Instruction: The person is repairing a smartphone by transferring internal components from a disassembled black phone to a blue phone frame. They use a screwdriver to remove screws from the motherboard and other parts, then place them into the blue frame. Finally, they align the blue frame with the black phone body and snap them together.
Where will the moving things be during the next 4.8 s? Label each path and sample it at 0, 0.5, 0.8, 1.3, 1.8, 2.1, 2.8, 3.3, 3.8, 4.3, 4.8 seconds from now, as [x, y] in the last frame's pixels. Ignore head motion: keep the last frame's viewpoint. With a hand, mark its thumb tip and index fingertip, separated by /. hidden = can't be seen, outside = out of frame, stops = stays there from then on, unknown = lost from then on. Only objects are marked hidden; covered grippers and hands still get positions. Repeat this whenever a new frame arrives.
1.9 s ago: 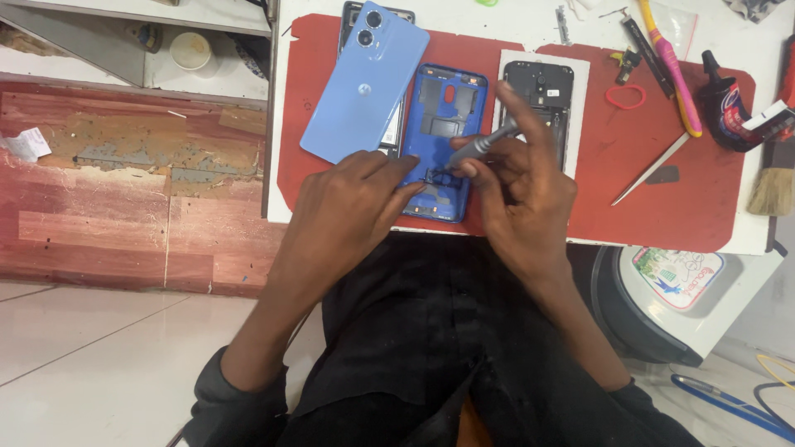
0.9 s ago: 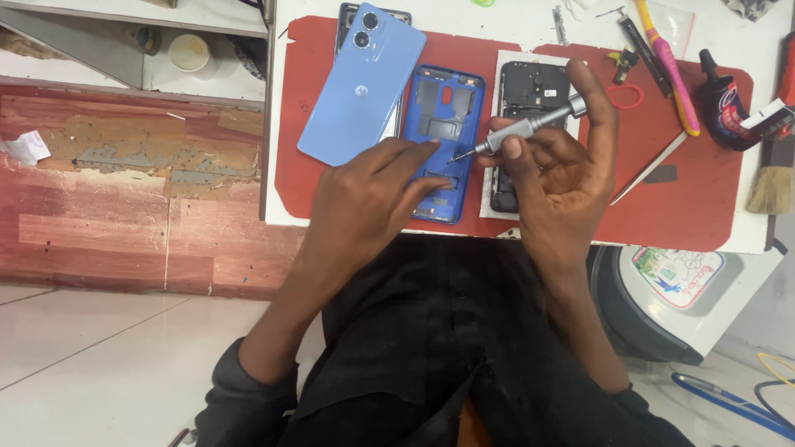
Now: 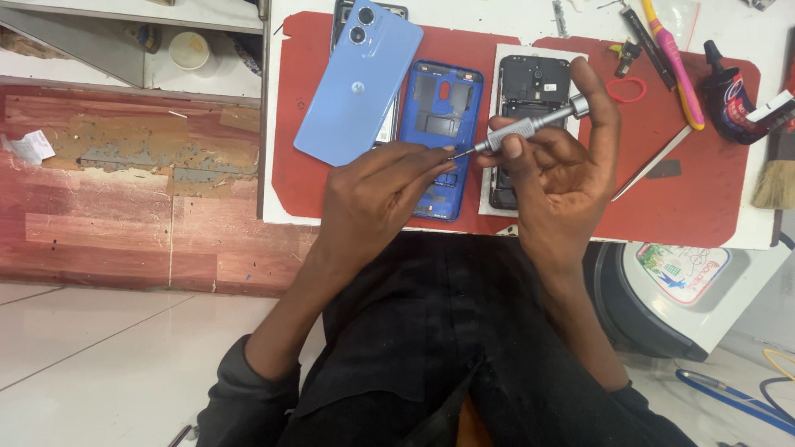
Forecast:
silver precision screwdriver: [522, 129] [525, 130] [575, 124] [579, 170] [580, 171] [582, 172] [562, 192] [557, 201] [556, 200] [550, 202] [546, 200]
left hand: [445, 168]/[446, 147] [445, 169]/[449, 149] [442, 169]/[451, 152] [483, 233]/[501, 217] [485, 231]/[500, 215] [484, 232]/[501, 216] [486, 231]/[503, 214] [486, 231]/[502, 216] [484, 230]/[503, 215] [483, 230]/[502, 213] [485, 226]/[499, 206]
right hand: [510, 137]/[579, 79] [514, 134]/[584, 76] [570, 129]/[639, 77] [573, 170]/[619, 116] [569, 173]/[619, 115] [571, 172]/[623, 117] [548, 199]/[606, 144] [579, 197]/[570, 181] [562, 202]/[566, 189] [563, 211]/[555, 197] [571, 203]/[559, 183]

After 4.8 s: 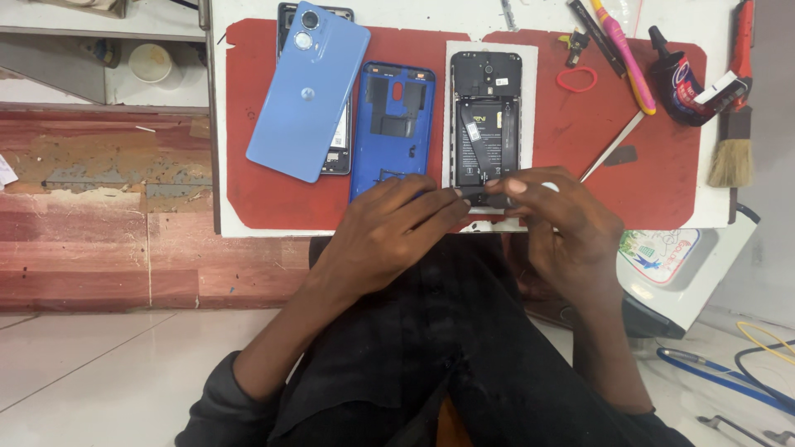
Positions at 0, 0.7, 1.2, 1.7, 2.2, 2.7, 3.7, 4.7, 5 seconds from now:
silver precision screwdriver: [503, 195] [503, 197] [514, 196] [507, 196] [513, 195] [518, 182] [520, 185] [610, 121] [566, 55]
left hand: [447, 225]/[458, 204] [446, 225]/[458, 204] [441, 220]/[456, 199] [434, 210]/[444, 190] [439, 208]/[443, 194] [439, 208]/[444, 196] [440, 207]/[445, 193] [432, 207]/[440, 194] [439, 212]/[446, 195]
right hand: [529, 196]/[511, 177] [507, 205]/[500, 192] [537, 198]/[522, 180] [520, 202]/[523, 184] [518, 196]/[534, 165] [501, 188]/[591, 129] [504, 190]/[588, 139] [585, 125]/[702, 83] [543, 59]/[636, 7]

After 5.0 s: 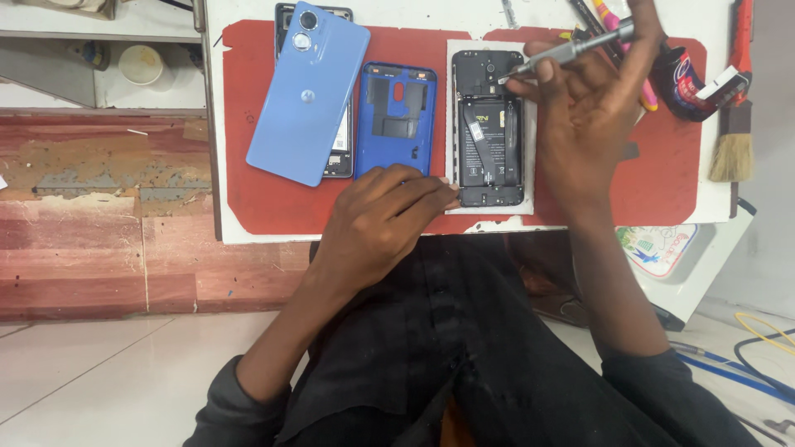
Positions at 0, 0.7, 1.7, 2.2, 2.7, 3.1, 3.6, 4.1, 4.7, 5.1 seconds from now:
silver precision screwdriver: [565, 52] [545, 56] [520, 37] [597, 3] [571, 124] [563, 124] [578, 121] [589, 12] [568, 27] [571, 9]
left hand: [442, 210]/[448, 193] [439, 210]/[445, 193] [437, 206]/[450, 190] [469, 154]/[471, 142] [489, 146]/[490, 133] [489, 148]/[486, 136] [489, 149]/[485, 133] [483, 146]/[488, 130] [476, 122]/[476, 104] [486, 116]/[481, 108]
right hand: [543, 56]/[634, 4] [523, 67]/[587, 12] [520, 54]/outside [611, 6]/outside [571, 123]/[652, 75] [559, 127]/[638, 77] [578, 121]/[663, 66] [590, 16]/outside [569, 31]/outside [571, 10]/outside

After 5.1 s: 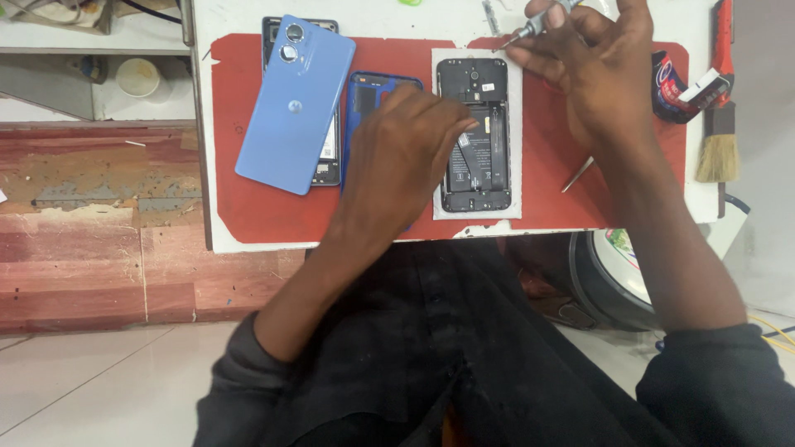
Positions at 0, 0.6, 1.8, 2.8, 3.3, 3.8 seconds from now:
silver precision screwdriver: [550, 16] [548, 18] [542, 22] [541, 25] [521, 22] [519, 21]
left hand: [469, 125]/[463, 117] [448, 81]/[439, 81] [466, 68]/[465, 65] [467, 71]/[465, 70] [464, 67]/[461, 63] [442, 58]/[446, 57]
right hand: [550, 18]/outside [545, 19]/outside [549, 12]/outside [548, 14]/outside [534, 32]/[537, 11] [552, 30]/[527, 14]

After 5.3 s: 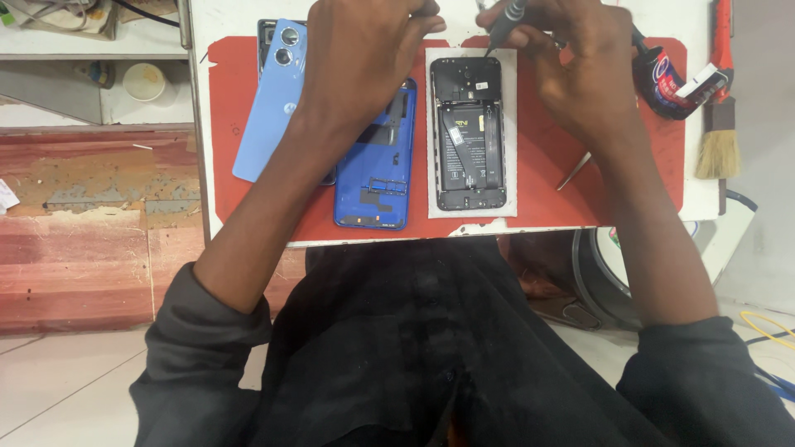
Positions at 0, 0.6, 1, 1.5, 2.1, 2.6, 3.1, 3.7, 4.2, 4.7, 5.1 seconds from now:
silver precision screwdriver: [511, 16] [526, 14] [521, 15] [526, 16] [523, 25] [509, 23] [500, 32] [500, 34] [499, 36] [503, 27] [526, 22]
left hand: [439, 20]/[427, 9] [455, 45]/[440, 32] [471, 60]/[459, 48] [474, 62]/[465, 42] [438, 69]/[433, 9] [415, 22]/[412, 5] outside [379, 181]/[390, 161] [390, 137]/[393, 131] [395, 123]/[393, 119] [370, 180]/[369, 143]
right hand: [517, 28]/[518, 16] [534, 16]/outside [523, 21]/outside [524, 23]/outside [525, 30]/[545, 12] [526, 41]/outside [513, 45]/outside [496, 47]/outside [518, 50]/outside [496, 54]/[511, 9] [509, 36]/[546, 23]

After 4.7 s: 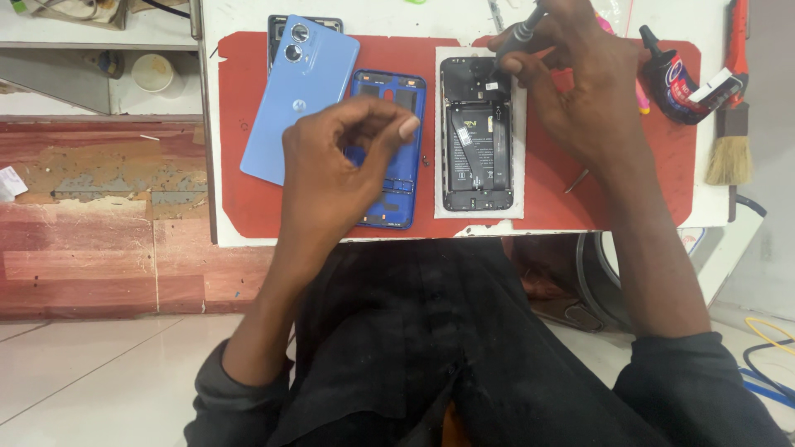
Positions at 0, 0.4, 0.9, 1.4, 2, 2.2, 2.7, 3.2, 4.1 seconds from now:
silver precision screwdriver: [524, 30] [547, 26] [555, 124] stops
dark blue phone back cover: [385, 150] [385, 150] [385, 150] [385, 150] [392, 150] [387, 157] [482, 108] [453, 201] [388, 213]
small black SIM tray: [395, 185] [395, 185] [398, 186] [405, 184] [336, 130] [332, 117] [386, 139] [375, 139] hidden
left hand: [410, 122]/[407, 118] [382, 178]/[383, 141] [372, 188]/[378, 175] [389, 187]/[387, 172] [332, 147]/[324, 149] [335, 131]/[327, 135] [375, 139]/[376, 116] [452, 239]/[365, 97] [449, 285]/[317, 117]
right hand: [511, 57]/[528, 13] [524, 40]/[562, 28] [548, 128]/[567, 71] [417, 192]/[412, 166] [405, 246]/[389, 224] [403, 248]/[393, 225] [555, 190]/[558, 184] [446, 245]/[450, 245] [421, 187]/[428, 156]

